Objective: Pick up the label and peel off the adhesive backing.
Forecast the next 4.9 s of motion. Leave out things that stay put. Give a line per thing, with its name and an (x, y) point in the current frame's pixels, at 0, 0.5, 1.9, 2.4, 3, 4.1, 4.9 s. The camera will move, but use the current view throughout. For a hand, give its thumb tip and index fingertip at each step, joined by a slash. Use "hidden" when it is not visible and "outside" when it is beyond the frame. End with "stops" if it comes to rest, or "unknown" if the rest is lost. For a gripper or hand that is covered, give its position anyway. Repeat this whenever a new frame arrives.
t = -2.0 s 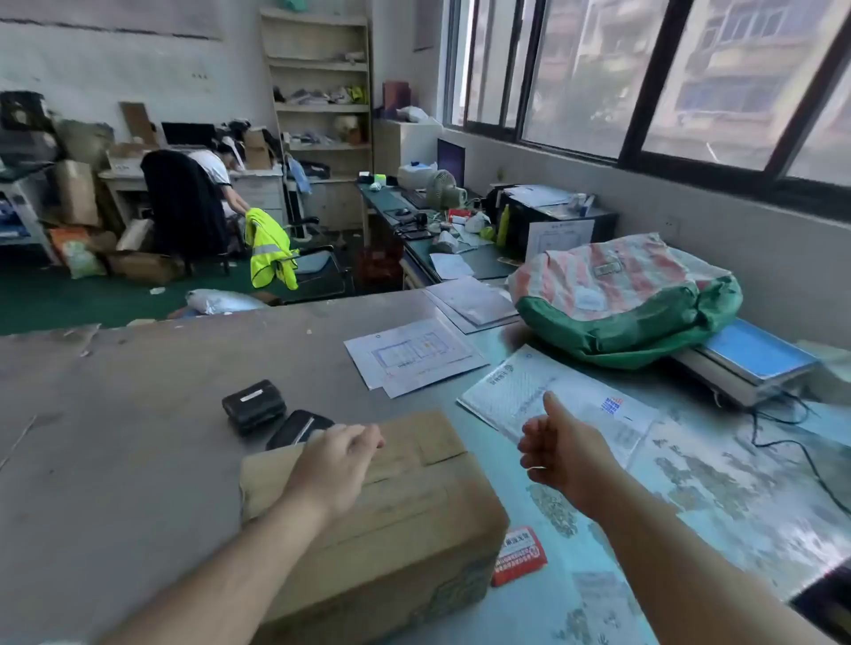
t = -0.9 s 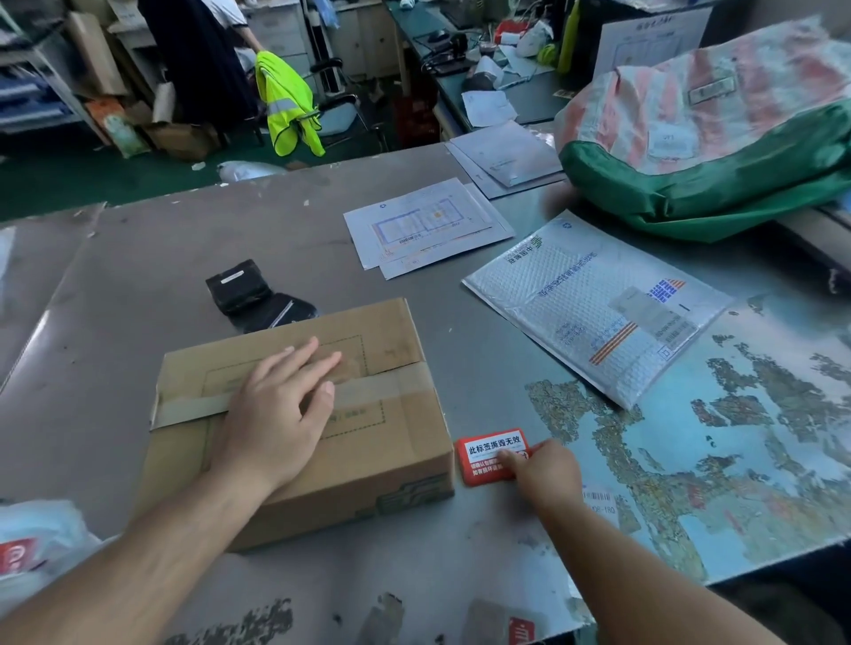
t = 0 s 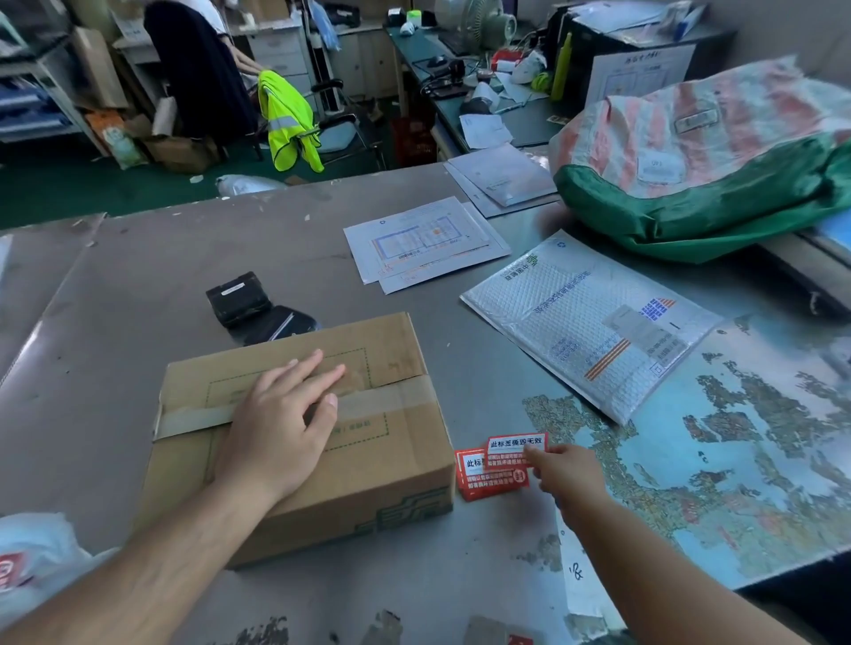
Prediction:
red and white seal label: (515, 451) (459, 395) (362, 430) (354, 429) (358, 434) (367, 435) (368, 442)
left hand: (329, 395)/(342, 368) (324, 381)/(340, 369) (348, 418)/(367, 416) (333, 406)/(372, 413) (347, 426)/(376, 417) (358, 439)/(368, 429) (361, 444)/(365, 438)
right hand: (527, 447)/(530, 463) (480, 400)/(472, 396) (394, 417)/(376, 423) (401, 416)/(362, 418) (414, 406)/(356, 417) (429, 407)/(362, 424) (424, 408)/(361, 428)

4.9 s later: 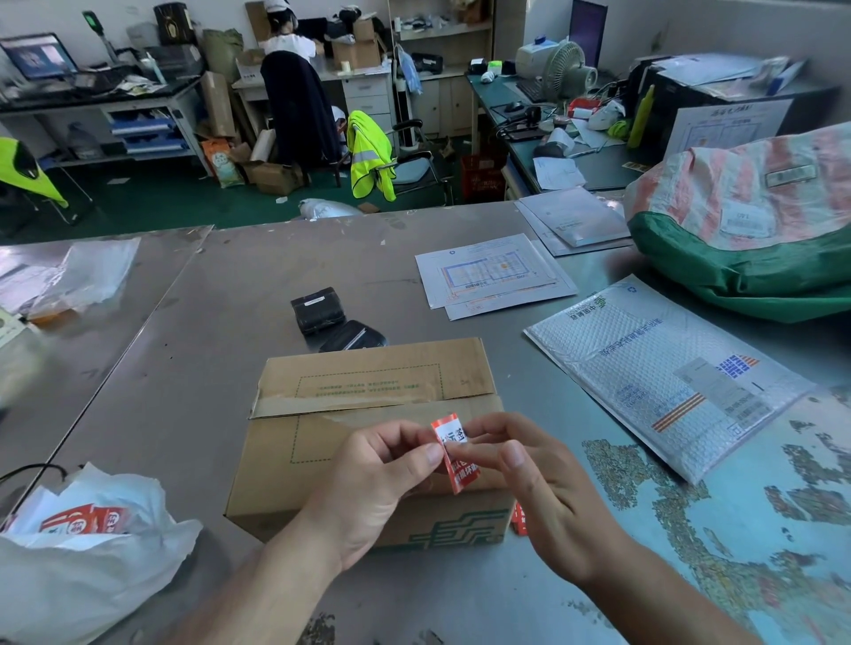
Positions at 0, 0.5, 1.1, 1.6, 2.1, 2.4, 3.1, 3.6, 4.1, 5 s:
red and white seal label: (456, 452) (458, 449) (463, 453) (476, 462) (488, 470) (489, 472) (479, 481) (481, 453) (450, 488) (320, 445)
white red-edged backing paper: hidden hidden hidden hidden hidden hidden hidden (433, 446) (423, 473) (189, 474)
left hand: (447, 454)/(446, 450) (459, 448)/(454, 448) (463, 449)/(468, 452) (472, 451)/(471, 466) (489, 459)/(482, 471) (488, 462)/(483, 471) (473, 472)/(472, 487) (414, 444)/(437, 433) (443, 461)/(425, 476) (214, 432)/(234, 428)
right hand: (513, 428)/(446, 440) (507, 422)/(444, 431) (502, 434)/(441, 445) (523, 413)/(453, 451) (507, 432)/(468, 459) (500, 435)/(452, 459) (491, 447)/(487, 478) (506, 444)/(507, 462) (477, 469)/(485, 497) (344, 426)/(349, 440)

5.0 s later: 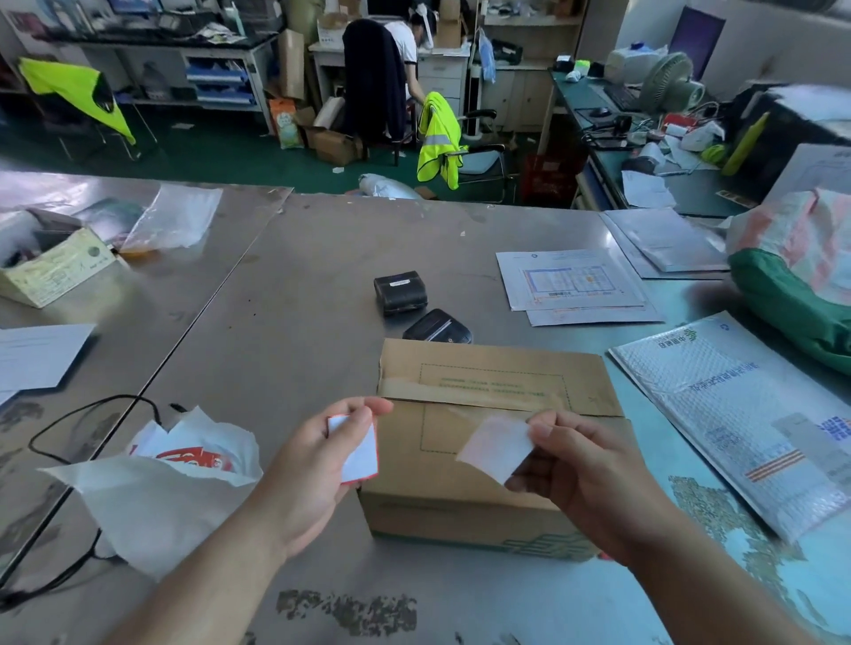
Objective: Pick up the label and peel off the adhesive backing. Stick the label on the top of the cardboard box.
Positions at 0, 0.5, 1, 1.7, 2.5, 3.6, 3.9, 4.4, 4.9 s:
red and white seal label: (496, 447) (429, 417) (382, 426) (336, 387) (364, 388) (425, 390) (428, 393) stops
white red-edged backing paper: (354, 448) (323, 439) hidden hidden (281, 427) (340, 392) (340, 387) (347, 389) (354, 393)
left hand: (381, 412)/(392, 410) (381, 464)/(373, 413) (352, 441)/(349, 444) (306, 392)/(313, 396) (332, 409)/(333, 406) (377, 378)/(376, 401) (369, 373)/(378, 392) (380, 378)/(378, 397) (388, 380)/(370, 399)
right hand: (525, 433)/(527, 447) (459, 418)/(438, 406) (417, 421)/(399, 413) (377, 422)/(365, 439) (402, 398)/(391, 416) (460, 388)/(464, 413) stops

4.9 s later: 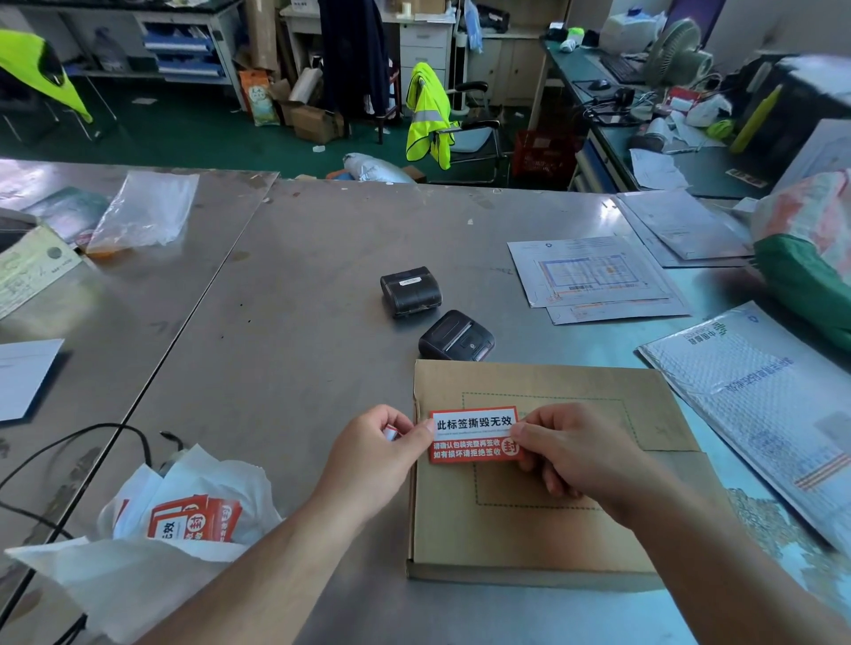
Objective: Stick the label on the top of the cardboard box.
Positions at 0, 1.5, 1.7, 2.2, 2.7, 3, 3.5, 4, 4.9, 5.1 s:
white red-edged backing paper: (391, 434) (397, 434) (402, 418) (401, 435) (403, 428) (393, 447) (386, 459) (378, 473) (695, 554) (721, 535)
left hand: (430, 416)/(409, 438) (434, 420)/(407, 442) (445, 410)/(410, 433) (456, 442)/(411, 442) (459, 423)/(405, 424) (449, 453)/(401, 456) (445, 410)/(411, 436) (434, 455)/(395, 484) (750, 539)/(718, 562) (775, 523)/(743, 545)
right hand: (514, 426)/(517, 455) (503, 420)/(543, 453) (502, 403)/(542, 451) (485, 459)/(543, 455) (489, 437)/(541, 452) (496, 456)/(543, 458) (498, 434)/(540, 455) (530, 493)/(574, 497) (792, 583)/(826, 618) (789, 584)/(819, 616)

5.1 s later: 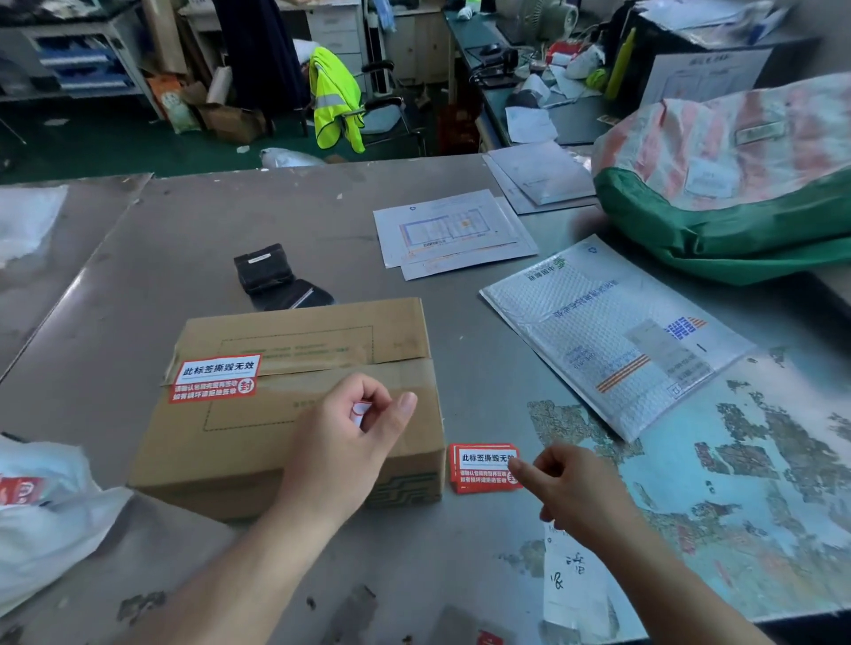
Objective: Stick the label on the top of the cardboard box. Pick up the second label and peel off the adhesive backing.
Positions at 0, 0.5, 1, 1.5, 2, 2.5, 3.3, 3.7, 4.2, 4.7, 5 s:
red and white seal label: (485, 467) (485, 467) (485, 467) (487, 465) (494, 464) (504, 464) (488, 417) (451, 420) (423, 421) (422, 406) (430, 407)
white red-edged backing paper: (360, 412) (381, 383) (395, 401) (394, 400) (390, 397) (392, 399) (383, 395) (357, 422) (325, 427) (346, 413) (353, 412)
left hand: (409, 395)/(385, 419) (423, 375)/(397, 394) (430, 391)/(403, 407) (427, 390)/(401, 406) (424, 389)/(397, 404) (425, 388)/(397, 407) (451, 390)/(437, 378) (414, 405)/(412, 425) (396, 406)/(381, 435) (412, 403)/(412, 410) (426, 407)/(423, 407)
right hand: (512, 460)/(535, 483) (509, 463)/(529, 484) (514, 457)/(543, 457) (501, 458)/(523, 484) (518, 461)/(527, 482) (530, 460)/(531, 481) (529, 412)/(518, 428) (480, 408)/(489, 433) (460, 401)/(479, 383) (468, 417)/(428, 401) (478, 410)/(430, 396)

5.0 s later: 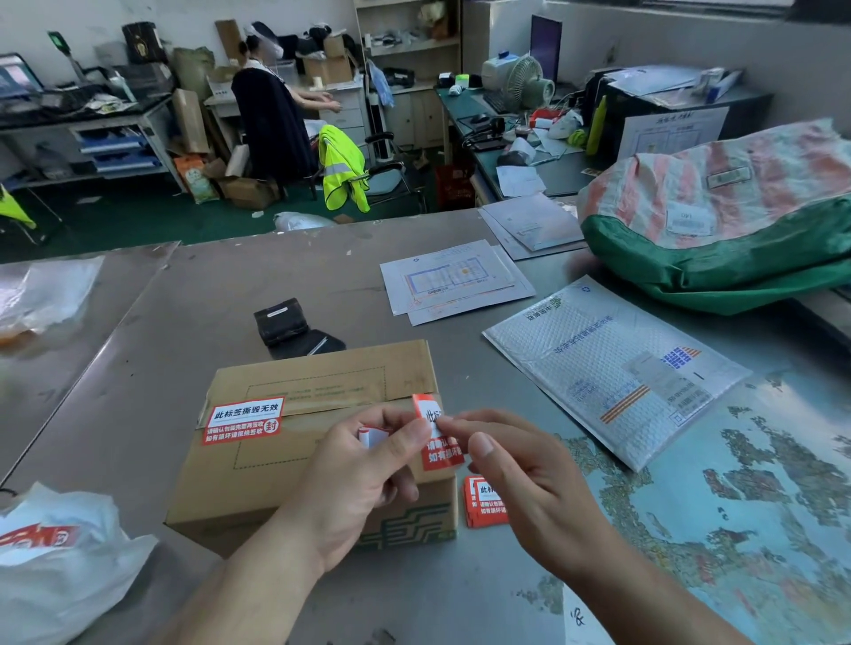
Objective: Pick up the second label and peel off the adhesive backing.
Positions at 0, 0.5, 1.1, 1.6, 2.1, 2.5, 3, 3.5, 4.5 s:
red and white seal label: (437, 431) (427, 440) (418, 454) (410, 458) (412, 460) (410, 458) (417, 455) (425, 452) (448, 450)
white red-edged backing paper: (371, 438) (364, 441) (354, 455) (350, 458) (352, 457) (353, 459) (346, 462) (366, 454) (399, 443)
left hand: (434, 429)/(432, 432) (410, 437)/(431, 432) (397, 456)/(419, 454) (389, 466)/(418, 454) (396, 463)/(414, 461) (401, 464)/(419, 460) (418, 468)/(412, 463) (413, 448)/(417, 451) (453, 434)/(444, 453)
right hand: (478, 429)/(437, 421) (475, 431)/(428, 429) (456, 444)/(412, 444) (449, 450)/(404, 451) (450, 452)/(405, 452) (455, 446)/(407, 448) (464, 437)/(409, 449) (464, 431)/(417, 440) (487, 424)/(435, 445)

